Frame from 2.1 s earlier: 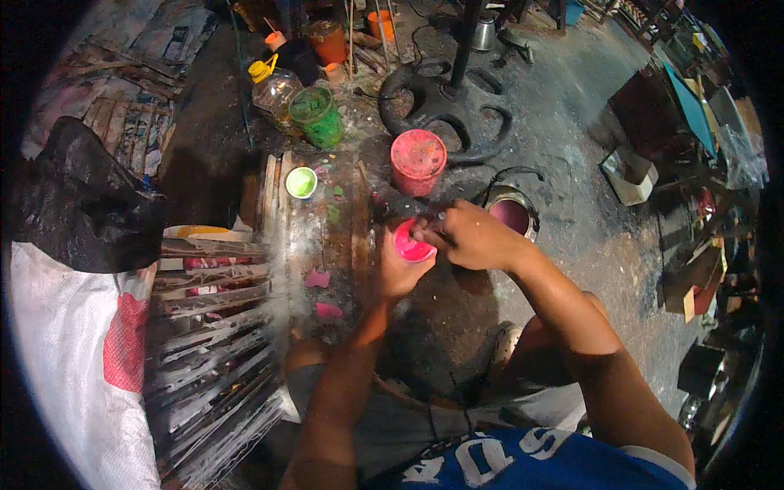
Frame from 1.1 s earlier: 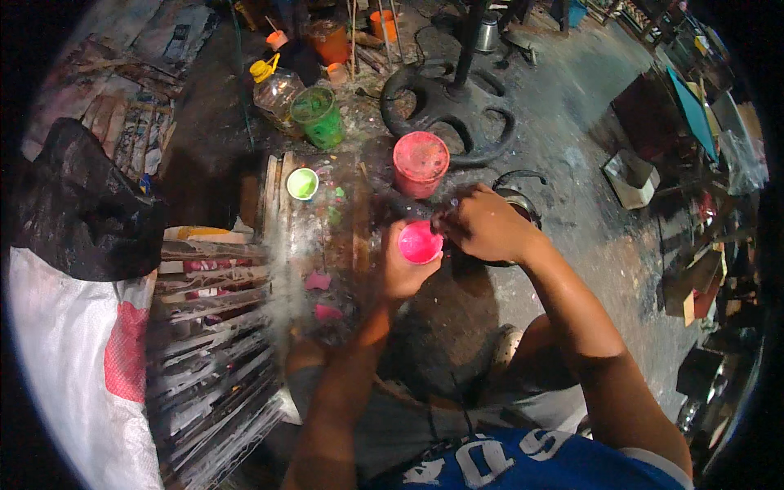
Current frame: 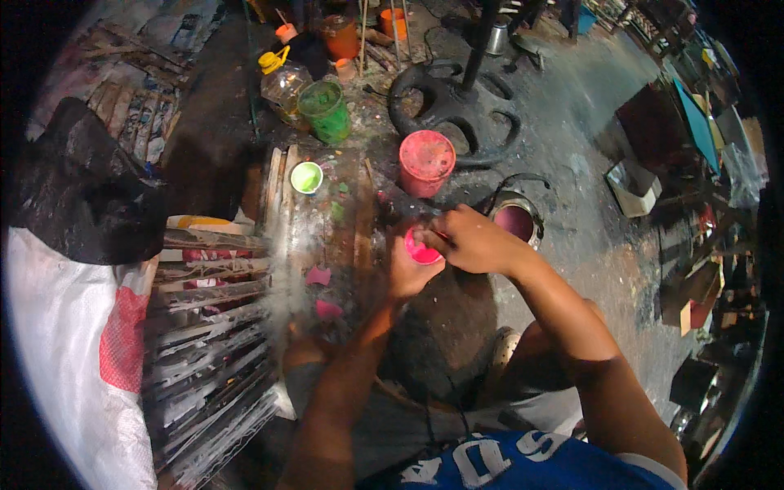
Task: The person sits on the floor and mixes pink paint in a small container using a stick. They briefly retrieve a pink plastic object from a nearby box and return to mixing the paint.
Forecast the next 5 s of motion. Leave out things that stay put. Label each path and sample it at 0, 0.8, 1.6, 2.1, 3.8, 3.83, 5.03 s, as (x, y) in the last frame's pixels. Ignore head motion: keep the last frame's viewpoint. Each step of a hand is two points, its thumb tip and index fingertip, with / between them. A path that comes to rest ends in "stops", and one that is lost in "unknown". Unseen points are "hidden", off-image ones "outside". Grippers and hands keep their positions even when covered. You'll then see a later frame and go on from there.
small cup of pink paint: (421, 247) (401, 228) (400, 233) (411, 234) hidden hidden hidden
thin mixing stick: (439, 233) (464, 203) (440, 224) (442, 214) hidden hidden hidden
left hand: (444, 257)/(424, 223) (421, 232)/(387, 204) (423, 242)/(386, 210) (432, 246)/(400, 212) unknown
right hand: (431, 237)/(436, 233) (457, 207)/(460, 211) (428, 236)/(424, 224) (430, 226)/(436, 222) unknown

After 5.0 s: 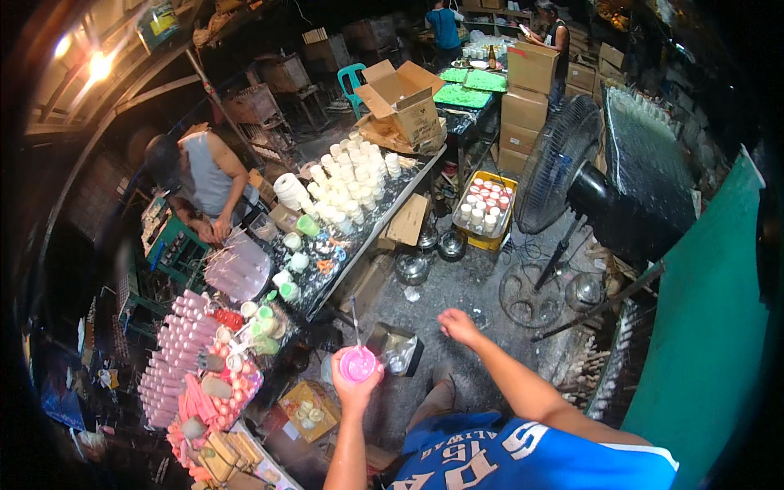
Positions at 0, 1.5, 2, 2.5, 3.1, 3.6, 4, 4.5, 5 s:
small cup of pink paint: (358, 365) (353, 162) stops
thin mixing stick: (356, 327) (349, 156) stops
left hand: (382, 367)/(353, 351) (368, 162)/(345, 160) stops
right hand: (438, 318)/(439, 322) (410, 135)/(413, 124) (403, 133)/(397, 126) (399, 130)/(395, 126) (406, 134)/(406, 135) (409, 145)/(406, 147) (405, 135)/(403, 131) (402, 136)/(396, 130) (402, 129)/(400, 128)

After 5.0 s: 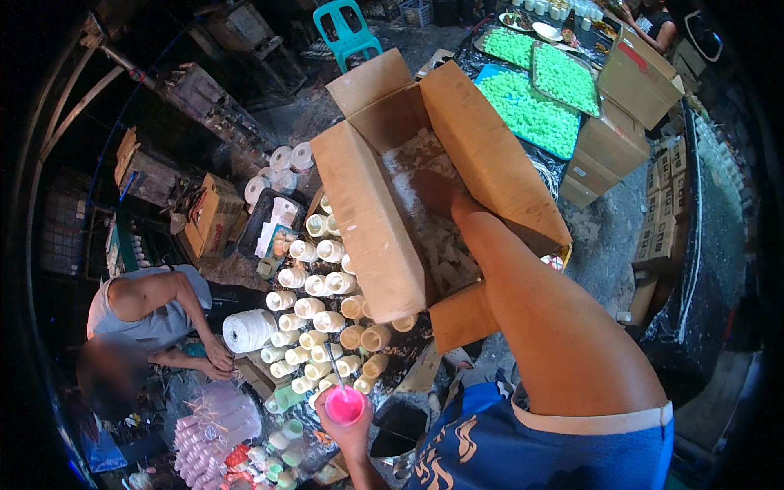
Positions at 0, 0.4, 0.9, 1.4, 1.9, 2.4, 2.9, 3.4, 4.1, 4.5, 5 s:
small cup of pink paint: (344, 405) (345, 409) (353, 405) (345, 418) (339, 425) (346, 441) outside outside outside outside outside
thin mixing stick: (336, 370) (334, 373) (346, 369) (333, 382) (325, 391) (315, 446) (308, 488) outside outside outside outside
handful of white flakes: hidden hidden hidden hidden (435, 178) (441, 153) (449, 121) (324, 489) hidden hidden hidden
left hand: (369, 402)/(333, 391) (369, 406)/(333, 396) (378, 402)/(341, 390) (370, 413)/(333, 405) (363, 421)/(327, 414) (369, 438)/(333, 432) outside outside outside outside outside
right hand: (422, 196)/(417, 186) (416, 214)/(408, 185) (414, 207)/(411, 195) (412, 197)/(409, 190) (421, 156)/(416, 169) (437, 149)/(438, 150) (422, 97)/(416, 103) (294, 484)/outside outside outside outside

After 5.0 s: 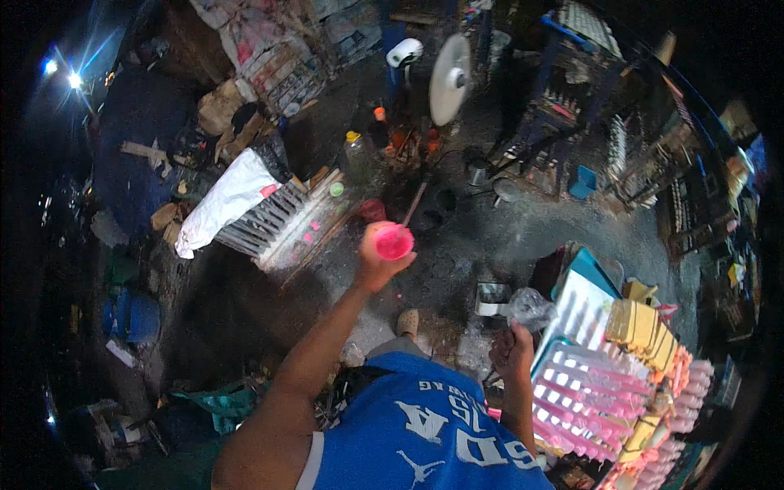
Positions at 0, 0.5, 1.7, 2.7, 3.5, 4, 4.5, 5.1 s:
small cup of pink paint: (393, 243) (347, 221) (338, 217) (347, 214) stops
thin mixing stick: (413, 208) (361, 188) (351, 202) hidden (361, 191) (362, 192) (360, 192) (347, 193)
handful of white flakes: hidden (460, 251) (364, 206) (350, 196) (340, 203) (339, 205) (342, 212) (346, 213)
left hand: (412, 256)/(393, 229) (365, 228)/(344, 207) (346, 223)/(340, 209) (353, 220)/(348, 207) stops
right hand: (516, 318)/(515, 343) (463, 227)/(469, 248) (370, 197)/(366, 205) (350, 187)/(347, 193) (343, 189)/(342, 197) (345, 189)/(343, 199) (344, 190)/(340, 200) (340, 198)/(338, 192)

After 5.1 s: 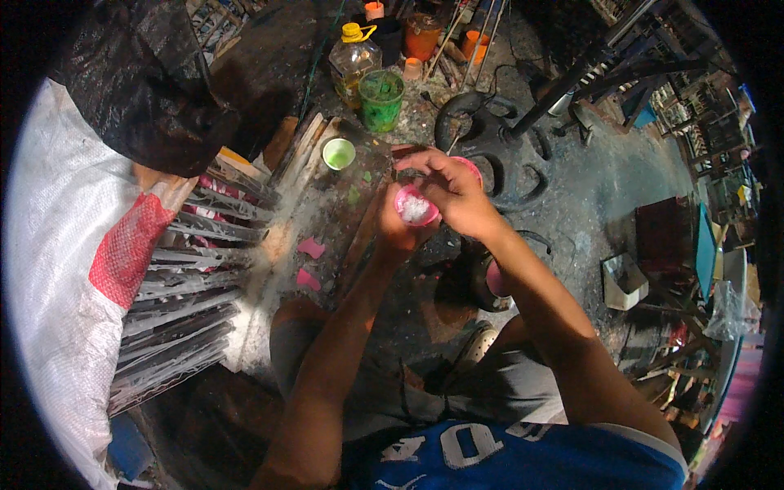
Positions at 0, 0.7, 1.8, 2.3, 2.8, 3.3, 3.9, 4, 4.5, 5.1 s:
thin mixing stick: (448, 152) (447, 172) (419, 185) (429, 180) (413, 182) (421, 174) (417, 175) (432, 171) (433, 190) (428, 194)
left hand: (436, 214)/(416, 185) (433, 225)/(410, 187) (439, 232)/(423, 193) (434, 223)/(420, 194) (425, 223)/(411, 200) (434, 217)/(419, 190) (436, 218)/(421, 190) (435, 226)/(422, 196) (435, 229)/(418, 189) (432, 237)/(415, 200)
right hand: (423, 173)/(409, 154) (436, 184)/(448, 183) (418, 201)/(426, 198) (420, 195)/(430, 193) (409, 194)/(420, 192) (409, 187)/(420, 185) (408, 192)/(421, 190) (424, 191)/(439, 190) (423, 204)/(435, 203) (425, 211)/(432, 205)

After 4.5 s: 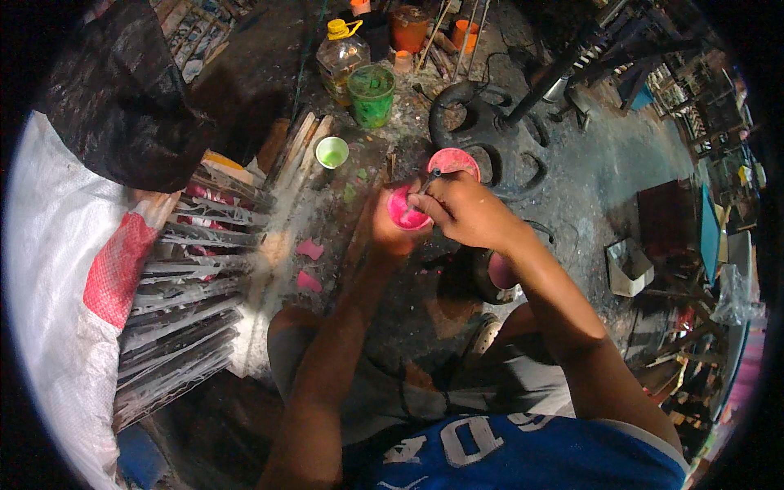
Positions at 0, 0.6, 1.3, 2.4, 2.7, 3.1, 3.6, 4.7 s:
left hand: (432, 224)/(413, 184) (430, 232)/(411, 195) (401, 207)/(400, 192) (419, 221)/(405, 192) (415, 217)/(404, 193) (415, 214)/(404, 192) (420, 223)/(404, 193) (423, 224)/(405, 192)

